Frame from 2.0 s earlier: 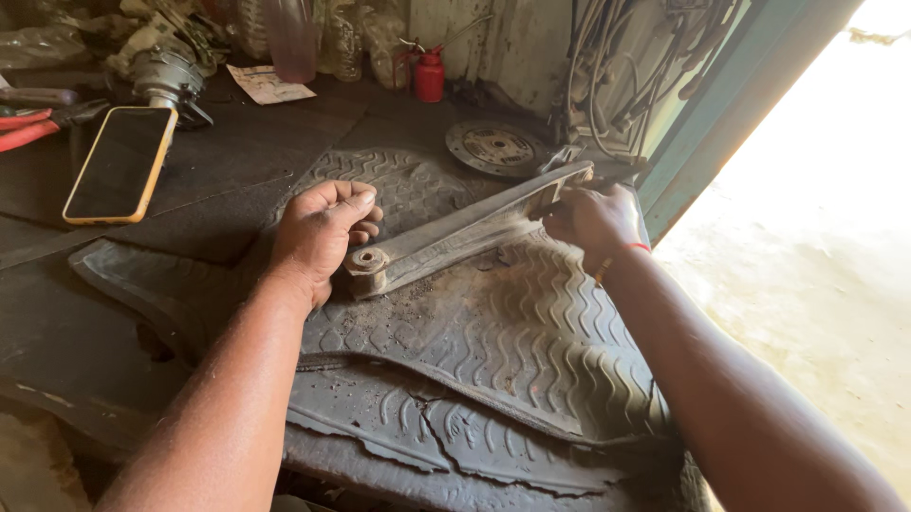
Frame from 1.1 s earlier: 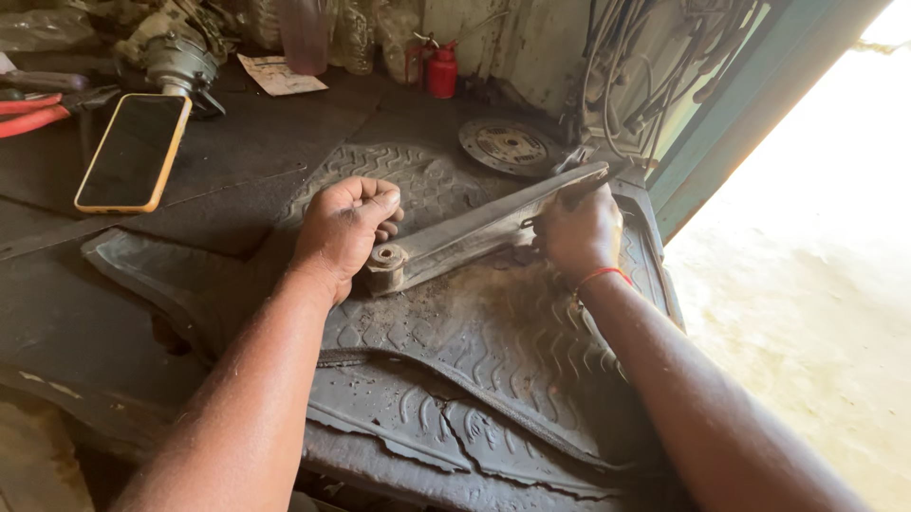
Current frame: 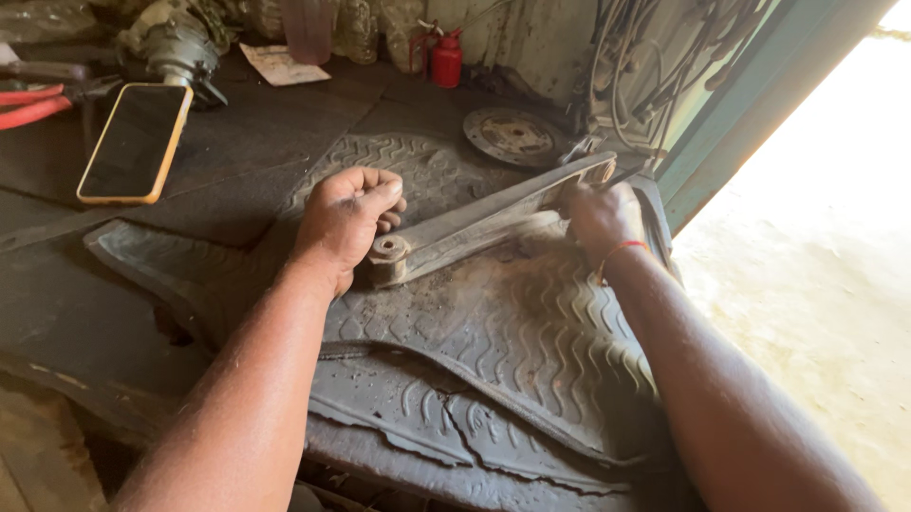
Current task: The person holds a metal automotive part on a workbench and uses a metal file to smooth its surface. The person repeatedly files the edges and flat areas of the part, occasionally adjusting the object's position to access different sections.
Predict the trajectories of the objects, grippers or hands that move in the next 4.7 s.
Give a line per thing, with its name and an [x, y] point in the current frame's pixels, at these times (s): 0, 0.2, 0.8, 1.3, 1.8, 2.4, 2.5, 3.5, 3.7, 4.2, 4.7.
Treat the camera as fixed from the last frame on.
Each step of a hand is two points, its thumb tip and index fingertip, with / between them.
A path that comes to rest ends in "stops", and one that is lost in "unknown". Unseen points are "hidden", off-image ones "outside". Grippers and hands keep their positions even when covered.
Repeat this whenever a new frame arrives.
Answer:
thin flat metal file blade: [601, 188] [559, 188] [589, 185] [556, 197] [578, 182] [601, 193] [597, 195] [566, 219] [529, 234] [525, 252] [519, 235]
right hand: [576, 220]/[571, 213] [543, 200]/[543, 213] [567, 191]/[559, 212] [537, 199]/[540, 210] [554, 182]/[547, 199] [575, 204]/[567, 207] [569, 205]/[559, 203] [546, 219]/[538, 212] [513, 239]/[505, 225] [506, 249]/[493, 235] [505, 241]/[499, 234]

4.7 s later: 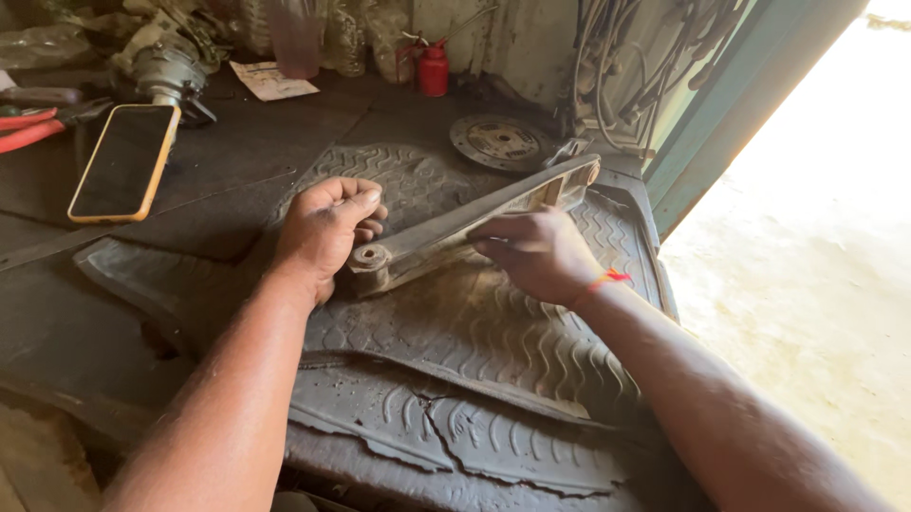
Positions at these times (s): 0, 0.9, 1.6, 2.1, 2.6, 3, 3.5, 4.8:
thin flat metal file blade: [501, 242] [551, 210] [546, 200] [562, 204] [578, 201] [570, 197] [519, 220] [490, 246]
right hand: [487, 248]/[482, 241] [536, 212]/[531, 202] [517, 226]/[526, 217] [533, 212]/[539, 205] [540, 211]/[547, 201] [538, 216]/[558, 223] [492, 243]/[527, 255] [470, 257]/[464, 244]

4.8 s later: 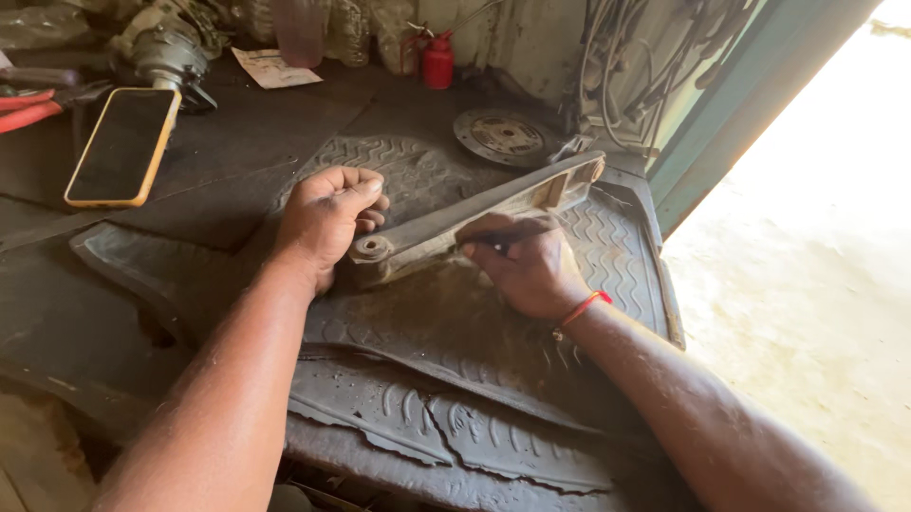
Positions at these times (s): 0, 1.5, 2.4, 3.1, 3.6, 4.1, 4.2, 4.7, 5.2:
thin flat metal file blade: [495, 240] [585, 196] [556, 206] [483, 255] [505, 253] [530, 250] [521, 263] stops
right hand: [475, 251]/[470, 238] [564, 198]/[562, 202] [536, 207]/[532, 217] [466, 256]/[477, 270] [499, 256]/[514, 264] [511, 241]/[525, 250] [495, 247]/[513, 255] [494, 246]/[508, 248] [493, 252]/[502, 253]

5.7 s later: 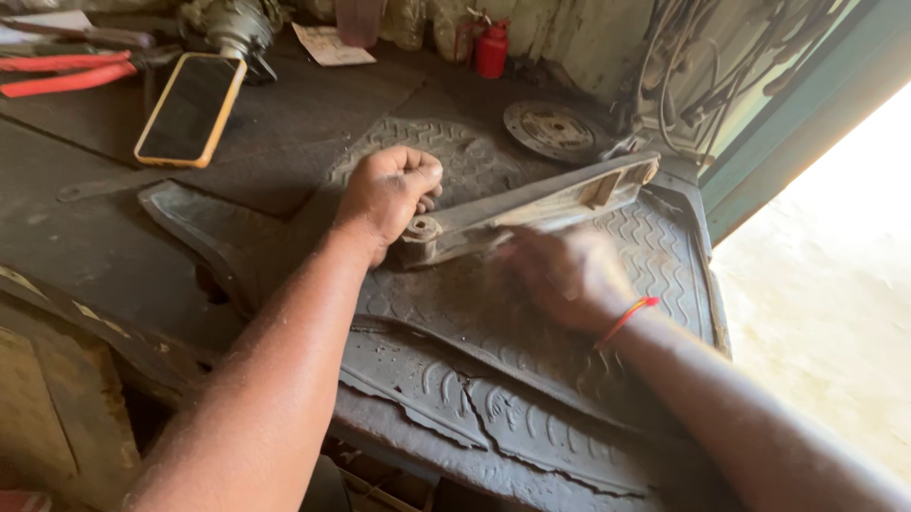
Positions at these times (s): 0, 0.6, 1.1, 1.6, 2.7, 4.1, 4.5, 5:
thin flat metal file blade: [547, 276] [516, 290] [639, 207] [580, 234] [567, 215] [562, 207] [542, 216] [534, 230]
right hand: [512, 252]/[510, 232] [492, 282]/[481, 256] [624, 211]/[626, 192] [564, 246]/[578, 223] [584, 235]/[586, 219] [587, 212]/[582, 212] [571, 232]/[568, 229] [557, 254]/[537, 229]

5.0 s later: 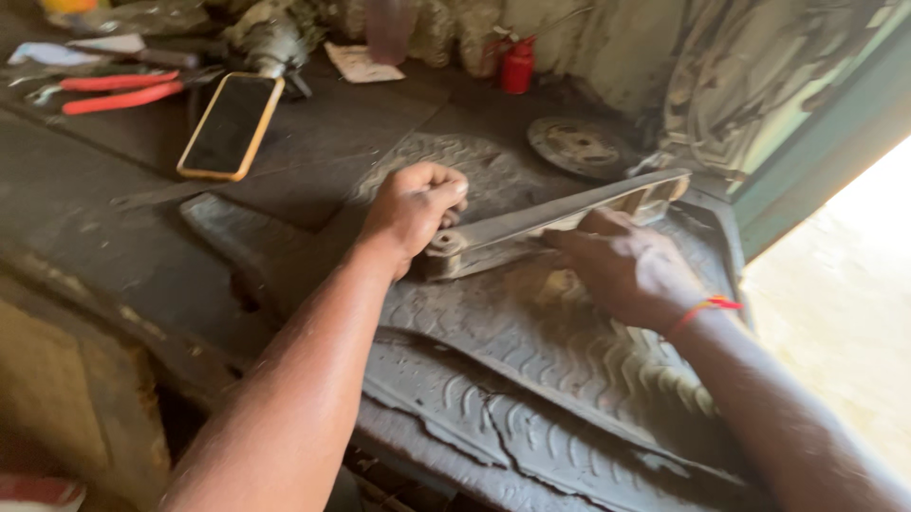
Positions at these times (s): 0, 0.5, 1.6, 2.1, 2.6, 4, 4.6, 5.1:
long grey metal bracket arm: [558, 220] [558, 222] [555, 211] [553, 206] [550, 208] [551, 211] [542, 209] [550, 211]
thin flat metal file blade: [547, 239] [524, 260] [499, 252] [513, 253] [513, 250] [528, 240] [544, 236] [542, 236]
right hand: [570, 262]/[550, 238] [559, 285]/[520, 252] [532, 268]/[509, 257] [532, 253]/[526, 253] [543, 259]/[531, 254] [565, 246]/[559, 252] [570, 245]/[558, 239] [575, 238]/[556, 237]

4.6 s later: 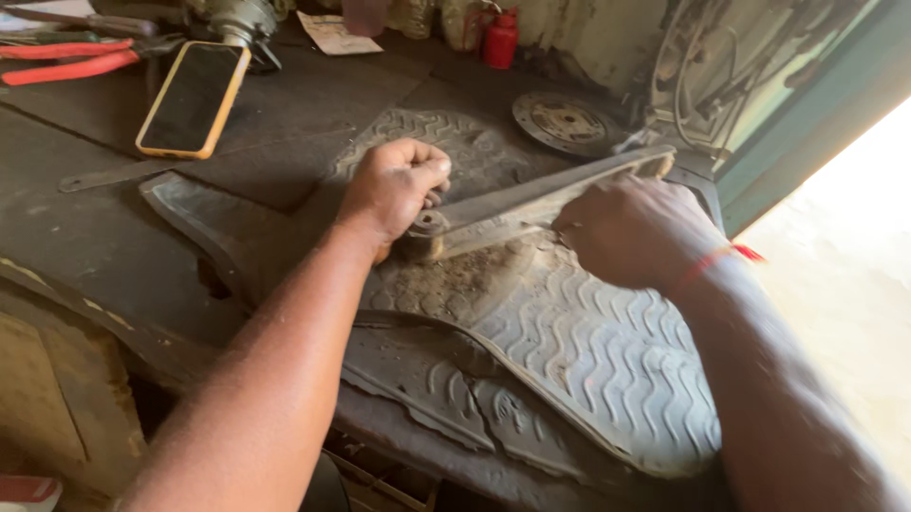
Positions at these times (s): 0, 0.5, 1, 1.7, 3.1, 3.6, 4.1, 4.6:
thin flat metal file blade: [545, 226] [543, 226] [501, 237] [492, 243] [468, 246] [460, 237] [467, 255] [508, 238]
right hand: [573, 236]/[560, 230] [578, 229]/[558, 227] [534, 245]/[517, 245] [529, 248]/[511, 249] [513, 249]/[512, 257] [506, 253]/[490, 259] [503, 269]/[481, 261] [529, 260]/[514, 241]

